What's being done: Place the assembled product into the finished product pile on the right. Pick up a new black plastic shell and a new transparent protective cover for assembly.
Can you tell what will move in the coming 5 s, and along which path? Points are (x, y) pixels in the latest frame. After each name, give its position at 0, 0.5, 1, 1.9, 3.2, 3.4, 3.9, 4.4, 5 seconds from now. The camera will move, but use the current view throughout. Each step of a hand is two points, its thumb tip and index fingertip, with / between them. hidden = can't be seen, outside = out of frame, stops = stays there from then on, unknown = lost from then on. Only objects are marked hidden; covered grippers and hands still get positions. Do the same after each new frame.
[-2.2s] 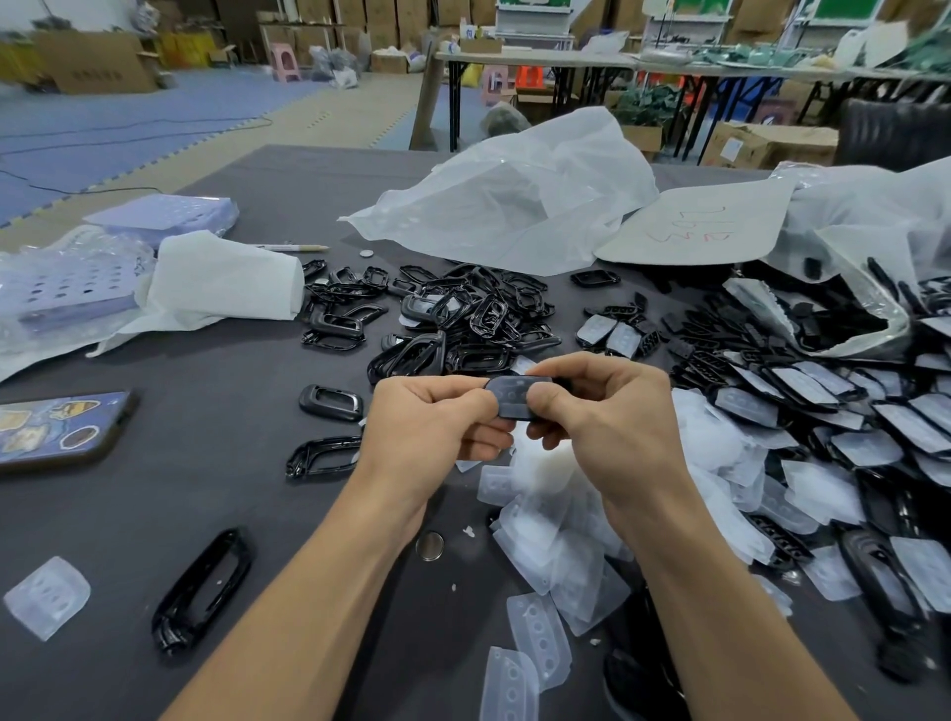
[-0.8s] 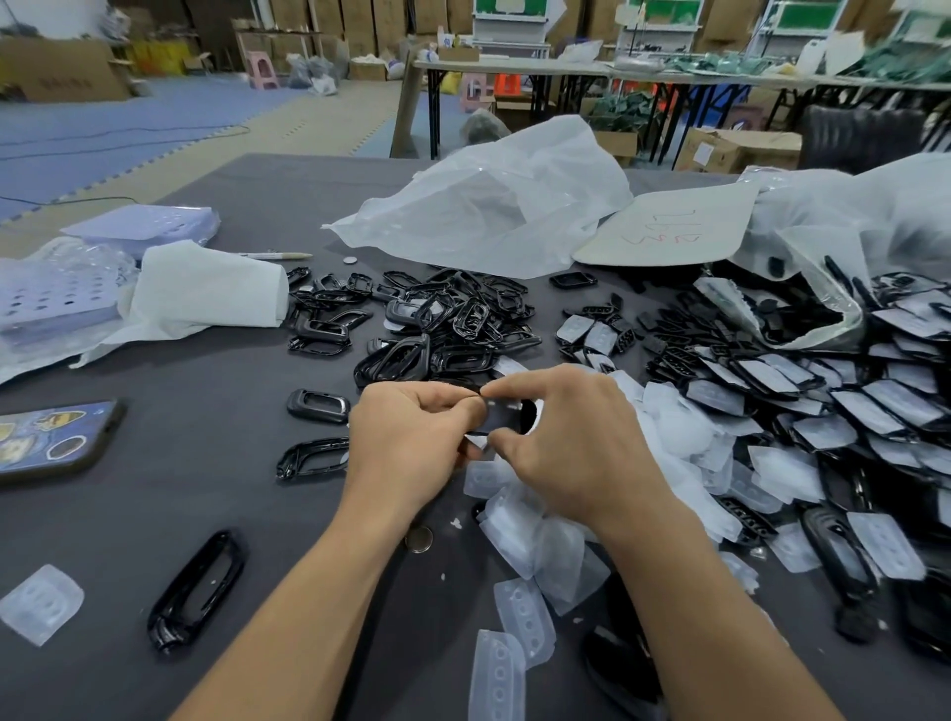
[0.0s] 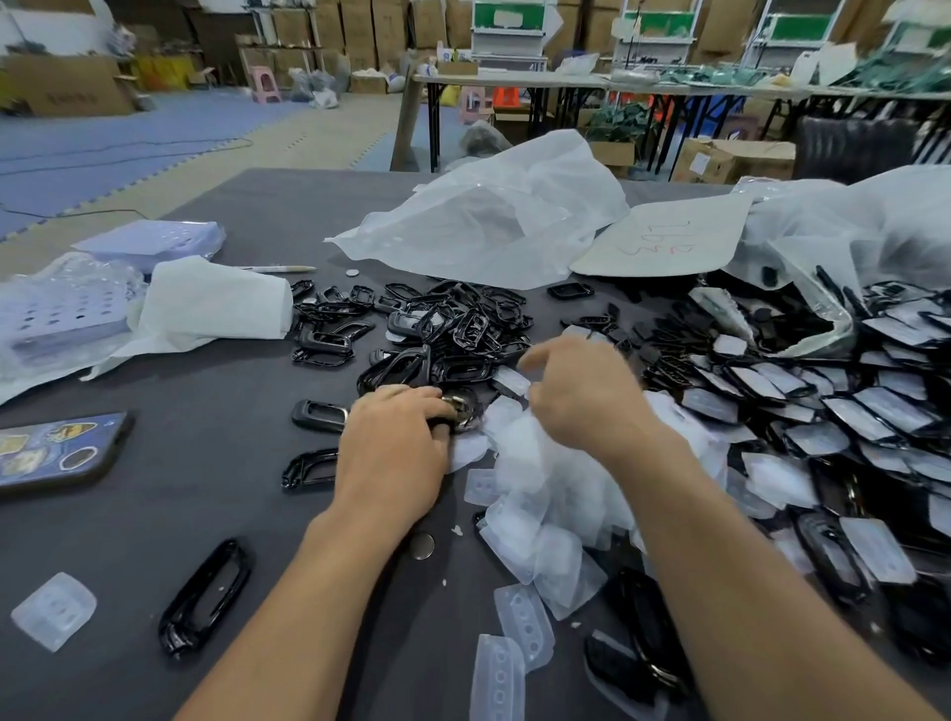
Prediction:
black plastic shell: (453, 412) (444, 400) (434, 406) (470, 413) (491, 408) (496, 405) (507, 408) (500, 402) (501, 397)
left hand: (441, 420)/(459, 404) (412, 372)/(431, 375) (450, 422)/(441, 391) (478, 441)/(475, 396) (488, 438)/(487, 380) (493, 441)/(499, 377) (486, 419)/(502, 392) (485, 404)/(503, 398) (486, 391)/(503, 382)
right hand: (543, 385)/(519, 373) (516, 395)/(520, 395) (540, 404)/(539, 412) (652, 362)/(632, 376) (516, 400)/(506, 378) (508, 394)/(505, 386) (508, 398)/(536, 368) (508, 409)/(509, 408) (511, 402)/(506, 400)

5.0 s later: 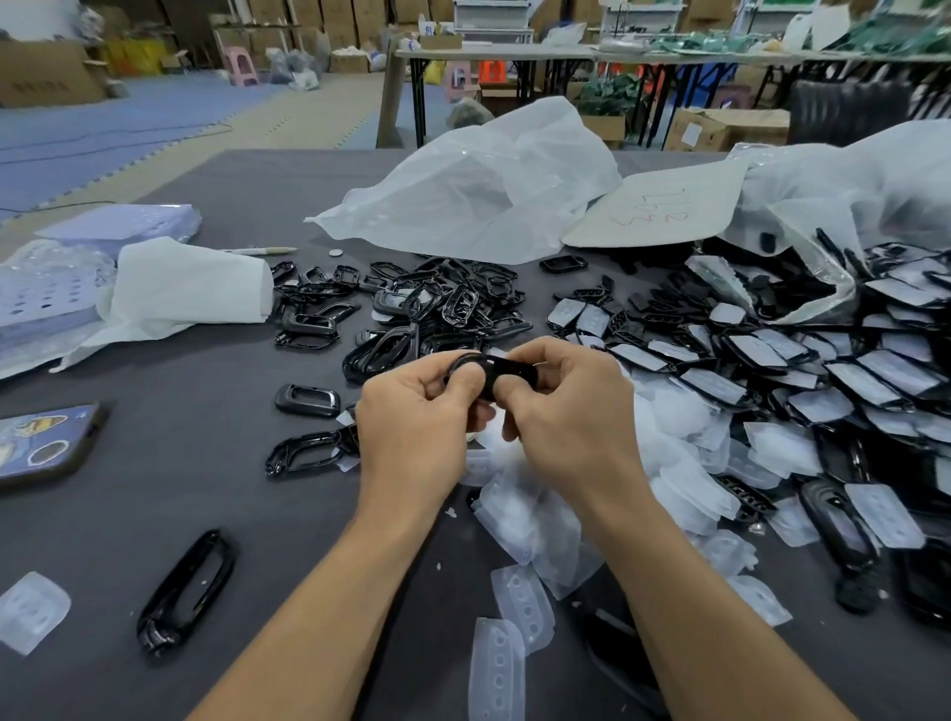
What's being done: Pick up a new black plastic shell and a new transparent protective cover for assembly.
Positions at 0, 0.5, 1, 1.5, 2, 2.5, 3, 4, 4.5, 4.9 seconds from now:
black plastic shell: (492, 373) (447, 363) (448, 375) (468, 387) (496, 410) (481, 421) (505, 430) (501, 424) (493, 405) (494, 401)
transparent protective cover: hidden hidden hidden (509, 373) (515, 388) (518, 376) (518, 380) (518, 387) (511, 384) (521, 388)
left hand: (476, 368)/(494, 357) (435, 368)/(447, 360) (432, 373)/(448, 363) (458, 377)/(474, 370) (484, 399)/(507, 370) (481, 407)/(511, 365) (499, 415)/(521, 390) (495, 390)/(502, 388) (479, 380)/(496, 372) (487, 393)/(489, 372)
right hand: (503, 379)/(497, 376) (495, 367)/(496, 358) (511, 373)/(499, 384) (511, 359)/(501, 358) (529, 390)/(528, 315) (518, 365)/(530, 354) (501, 364)/(523, 334) (517, 364)/(516, 380) (518, 374)/(512, 384) (520, 372)/(518, 382)

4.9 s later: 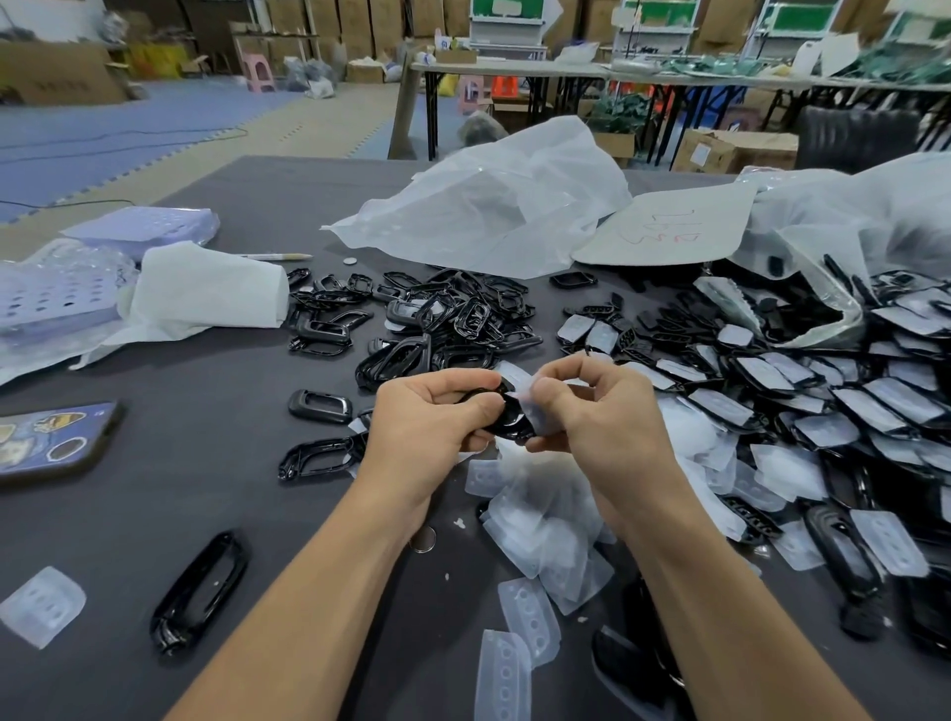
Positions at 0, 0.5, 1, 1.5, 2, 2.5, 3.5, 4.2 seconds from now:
black plastic shell: (505, 413) (491, 392) (492, 390) (505, 382) (501, 395) (524, 405) (521, 395) (514, 408)
transparent protective cover: (532, 401) (527, 401) (532, 406) (542, 406) (524, 389) (511, 405) (514, 396) (514, 408)
left hand: (498, 404)/(501, 385) (484, 382)/(482, 365) (491, 384)/(493, 370) (481, 370)/(496, 375) (479, 394)/(491, 374) (493, 396)/(531, 383) (491, 397)/(511, 385) (493, 388)/(511, 390)
right hand: (532, 385)/(530, 396) (520, 389)/(527, 398) (525, 400)/(526, 378) (540, 401)/(537, 378) (522, 376)/(527, 361) (505, 395)/(508, 383) (533, 392)/(525, 377) (541, 391)/(518, 387)

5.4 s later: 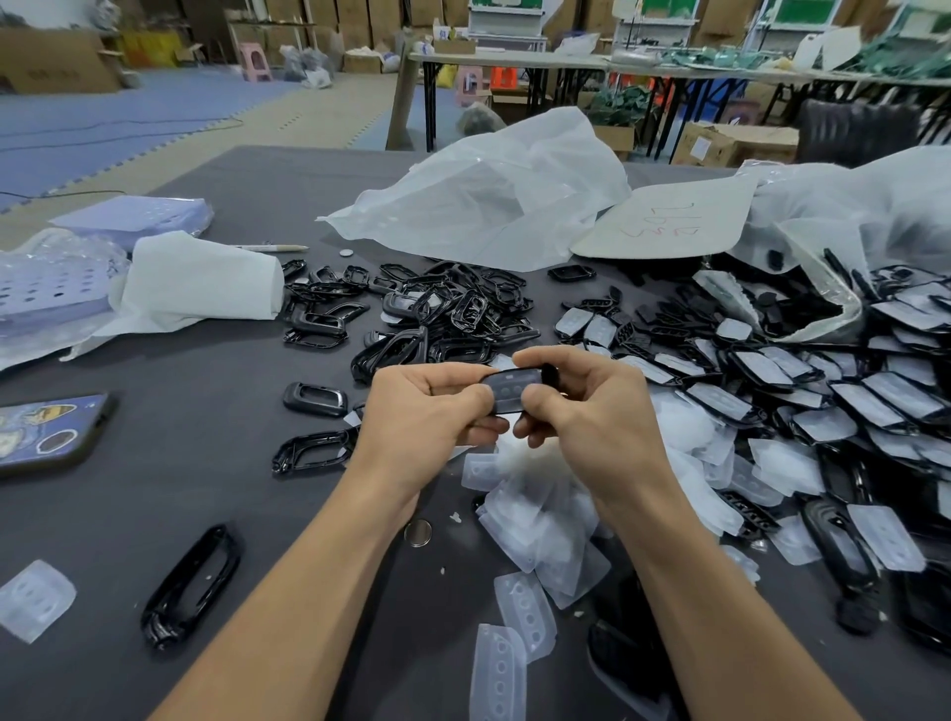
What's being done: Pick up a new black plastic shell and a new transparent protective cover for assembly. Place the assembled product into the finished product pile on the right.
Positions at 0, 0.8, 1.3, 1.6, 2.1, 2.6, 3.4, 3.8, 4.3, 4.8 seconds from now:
black plastic shell: (517, 389) (515, 386) (516, 391) (512, 393) (516, 396) (648, 350) (698, 345) stops
transparent protective cover: (511, 389) (508, 387) (510, 391) (507, 393) (507, 398) (638, 348) (698, 342) stops
black plastic shell: hidden hidden hidden hidden hidden hidden (434, 393) (414, 382) (447, 373) (455, 385)
left hand: (481, 395)/(496, 378) (477, 418)/(513, 383) (479, 406)/(506, 393) (482, 409)/(509, 396) (483, 375)/(505, 392) (450, 358)/(467, 387) (444, 389)/(443, 378) (443, 380)/(428, 380) (454, 356)/(468, 342) (463, 358)/(472, 355)
right hand: (529, 396)/(515, 365) (534, 387)/(518, 372) (532, 388)/(516, 373) (532, 385)/(517, 376) (516, 390)/(503, 375) (622, 372)/(640, 321) (536, 395)/(533, 396) (569, 382)/(548, 383) (647, 339)/(646, 341) (652, 335)/(634, 334)

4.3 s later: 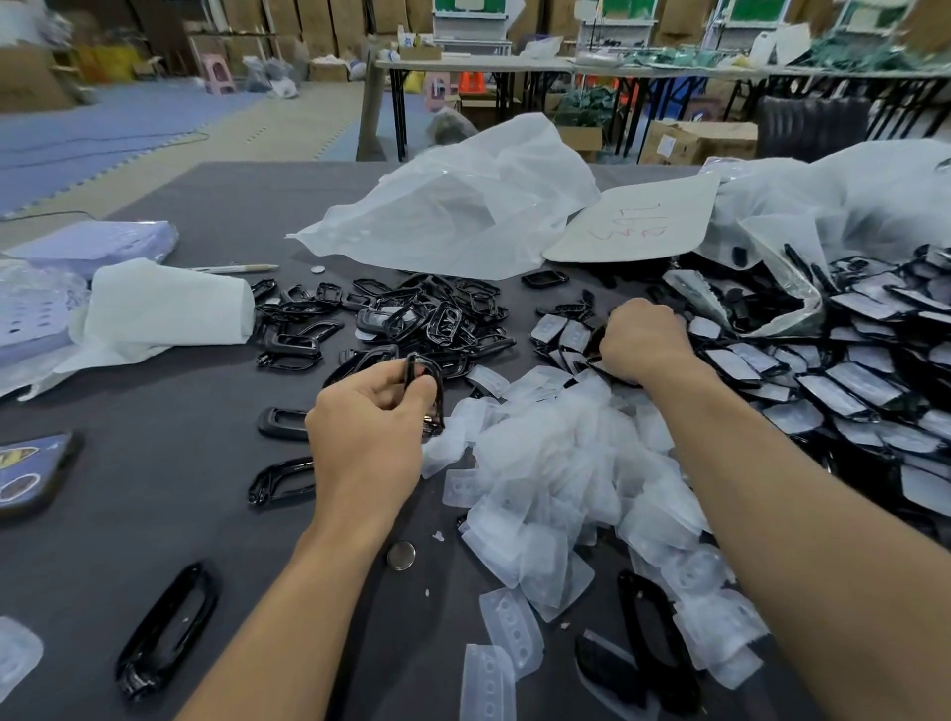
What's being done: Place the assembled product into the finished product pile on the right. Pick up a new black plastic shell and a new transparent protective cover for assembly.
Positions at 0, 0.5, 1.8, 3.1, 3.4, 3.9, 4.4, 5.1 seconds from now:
black plastic shell: (423, 392) (432, 404) (477, 408) (481, 400) (482, 406) (481, 398) (408, 373) (427, 374)
left hand: (430, 374)/(442, 360) (440, 375)/(448, 373) (465, 404)/(473, 395) (482, 419)/(491, 388) (476, 397)/(489, 383) (473, 414)/(491, 388) (403, 384)/(406, 364) (424, 386)/(425, 364)
right hand: (622, 342)/(621, 344) (626, 338)/(609, 338) (494, 388)/(496, 387) (497, 378)/(497, 387) (497, 379)/(494, 393) (508, 381)/(502, 382) (518, 396)/(509, 396) (485, 379)/(473, 397)

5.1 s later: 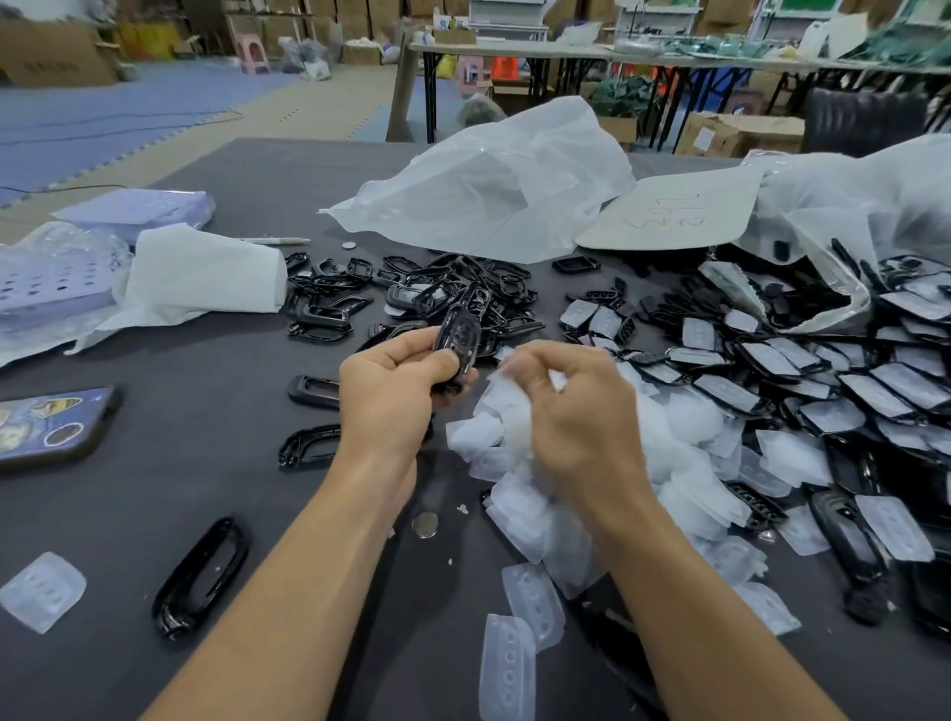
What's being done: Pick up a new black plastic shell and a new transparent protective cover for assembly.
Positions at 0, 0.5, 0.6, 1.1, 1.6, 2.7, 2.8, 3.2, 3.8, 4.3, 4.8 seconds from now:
black plastic shell: (456, 348) (469, 357) (482, 365) (510, 383) (483, 392) (518, 380) (520, 380) (518, 378) (517, 384) stops
transparent protective cover: hidden (522, 358) (529, 363) (544, 355) (522, 367) (515, 377) (521, 376) (518, 374) (518, 382) stops
left hand: (452, 359)/(455, 338) (464, 369)/(463, 337) (480, 377)/(484, 334) (500, 400)/(513, 381) (485, 395)/(493, 366) (509, 385)/(520, 355) (504, 370)/(525, 356) (505, 391)/(516, 355) (506, 386)/(517, 366) (516, 386)/(523, 369) (516, 392)/(534, 379)
right hand: (514, 355)/(501, 372) (552, 320)/(543, 353) (550, 346)/(543, 344) (561, 351)/(557, 328) (532, 368)/(534, 355) (530, 353)/(535, 364) (535, 354)/(538, 365) (542, 349)/(533, 369) (531, 373)/(529, 367) (532, 363)/(528, 365) (533, 362)/(527, 367)

